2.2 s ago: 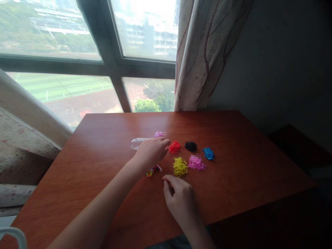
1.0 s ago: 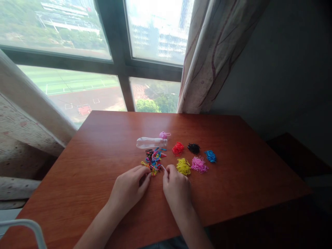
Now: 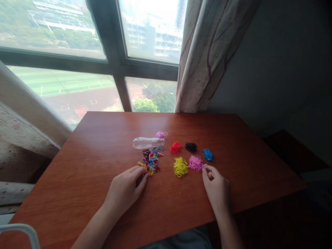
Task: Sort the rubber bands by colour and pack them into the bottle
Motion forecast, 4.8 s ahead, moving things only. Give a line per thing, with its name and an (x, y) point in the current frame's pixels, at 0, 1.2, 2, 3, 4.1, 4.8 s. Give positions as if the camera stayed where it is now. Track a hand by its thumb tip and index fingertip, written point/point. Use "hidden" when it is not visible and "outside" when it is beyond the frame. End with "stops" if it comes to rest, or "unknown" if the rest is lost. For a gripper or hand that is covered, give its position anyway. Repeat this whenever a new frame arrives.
yellow rubber band: hidden (151, 170) (153, 170) (185, 169) hidden hidden
left hand: (147, 175)/(147, 177) (144, 175)/(146, 176) (146, 178)/(151, 177) (147, 178)/(149, 177) (147, 174)/(150, 169) (148, 175)/(149, 175)
right hand: (204, 169)/(203, 170) (155, 175)/(153, 174) (159, 175)/(156, 176) (188, 172)/(187, 172) (164, 181)/(160, 182) (165, 181)/(160, 183)

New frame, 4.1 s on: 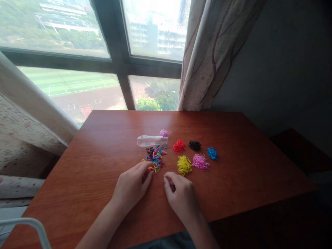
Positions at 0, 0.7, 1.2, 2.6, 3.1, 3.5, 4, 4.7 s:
yellow rubber band: (151, 169) (153, 168) (156, 170) (181, 160) hidden hidden hidden hidden
yellow rubber band: hidden hidden hidden hidden hidden (159, 174) (158, 174) (186, 162)
left hand: (151, 172)/(154, 166) (152, 173)/(153, 173) (153, 174)/(155, 172) (177, 165)/(178, 167) (174, 159)/(176, 161) (146, 172)/(148, 173) (146, 175)/(148, 174) (146, 175)/(149, 175)
right hand: (168, 179)/(163, 180) (168, 179)/(164, 180) (168, 179)/(164, 181) (169, 184)/(167, 188) (167, 182)/(164, 186) (166, 178)/(162, 176) (165, 177)/(163, 179) (189, 163)/(187, 164)

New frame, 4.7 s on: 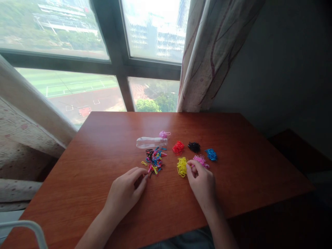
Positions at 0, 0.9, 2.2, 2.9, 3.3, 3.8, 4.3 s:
yellow rubber band: (144, 163) (144, 164) (179, 161) hidden hidden hidden hidden
yellow rubber band: hidden (145, 173) hidden (145, 173) (149, 175) (155, 178) (155, 178)
left hand: (146, 177)/(148, 177) (141, 164)/(141, 163) (173, 166)/(174, 167) (140, 175)/(142, 174) (146, 174)/(148, 176) (150, 178)/(152, 179) (149, 177)/(152, 178)
right hand: (189, 165)/(187, 166) (166, 184)/(162, 186) (166, 187)/(162, 191) (164, 183)/(161, 182) (165, 181)/(161, 180) (165, 183)/(161, 181) (161, 181)/(159, 180)

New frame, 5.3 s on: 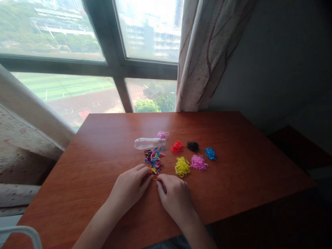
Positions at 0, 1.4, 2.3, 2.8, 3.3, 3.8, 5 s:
red rubber band: (154, 177) (179, 143) hidden hidden hidden hidden hidden
yellow rubber band: (155, 180) (153, 178) (159, 179) (185, 169) (184, 168) hidden hidden
left hand: (150, 177)/(153, 177) (175, 145)/(174, 148) (148, 174)/(151, 174) (148, 175)/(152, 175) (148, 176)/(152, 176) (146, 174)/(149, 174) (146, 174)/(147, 174)
right hand: (161, 183)/(158, 184) (160, 183)/(158, 186) (166, 183)/(163, 186) (189, 171)/(186, 172) (187, 171)/(185, 171) (171, 179)/(167, 179) (162, 183)/(159, 186)

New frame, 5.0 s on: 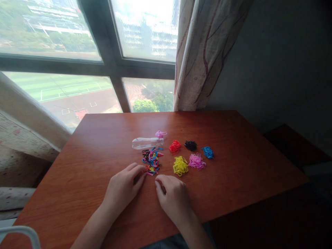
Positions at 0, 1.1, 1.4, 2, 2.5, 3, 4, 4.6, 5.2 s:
pile of mixed-colour rubber bands: (151, 160) (151, 160) (151, 160) (151, 160) (151, 160) (150, 160) (150, 168) stops
pink rubber band: (149, 174) (202, 160) hidden hidden hidden hidden hidden hidden hidden
left hand: (144, 174)/(145, 174) (199, 159)/(197, 159) (198, 157)/(199, 156) (141, 164)/(143, 159) (144, 169)/(149, 162) (141, 163)/(145, 154) (140, 175)/(142, 174) (144, 177)/(148, 173) (143, 176)/(147, 172)
right hand: (160, 183)/(157, 186) (161, 190)/(157, 192) (161, 189)/(158, 192) (160, 182)/(158, 170) (161, 171)/(165, 152) (160, 164)/(161, 149) (162, 179)/(160, 166) (161, 169)/(157, 169) (159, 173)/(154, 171)

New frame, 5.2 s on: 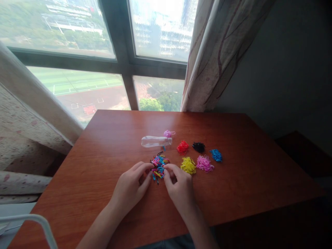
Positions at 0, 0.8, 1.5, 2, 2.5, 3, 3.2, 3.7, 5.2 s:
blue rubber band: (163, 167) (210, 159) (219, 157) hidden hidden hidden hidden hidden hidden
left hand: (152, 173)/(155, 170) (148, 171)/(150, 169) (149, 172)/(151, 169) (150, 174)/(151, 173) (156, 185)/(157, 182) (154, 181)/(158, 181) (149, 176)/(152, 175) stops
right hand: (167, 171)/(162, 170) (214, 163)/(212, 161) (223, 160)/(221, 159) (174, 176)/(169, 174) (169, 182)/(164, 181) (170, 181)/(164, 180) (170, 182)/(163, 181) (167, 179)/(164, 180) (173, 178)/(169, 179)

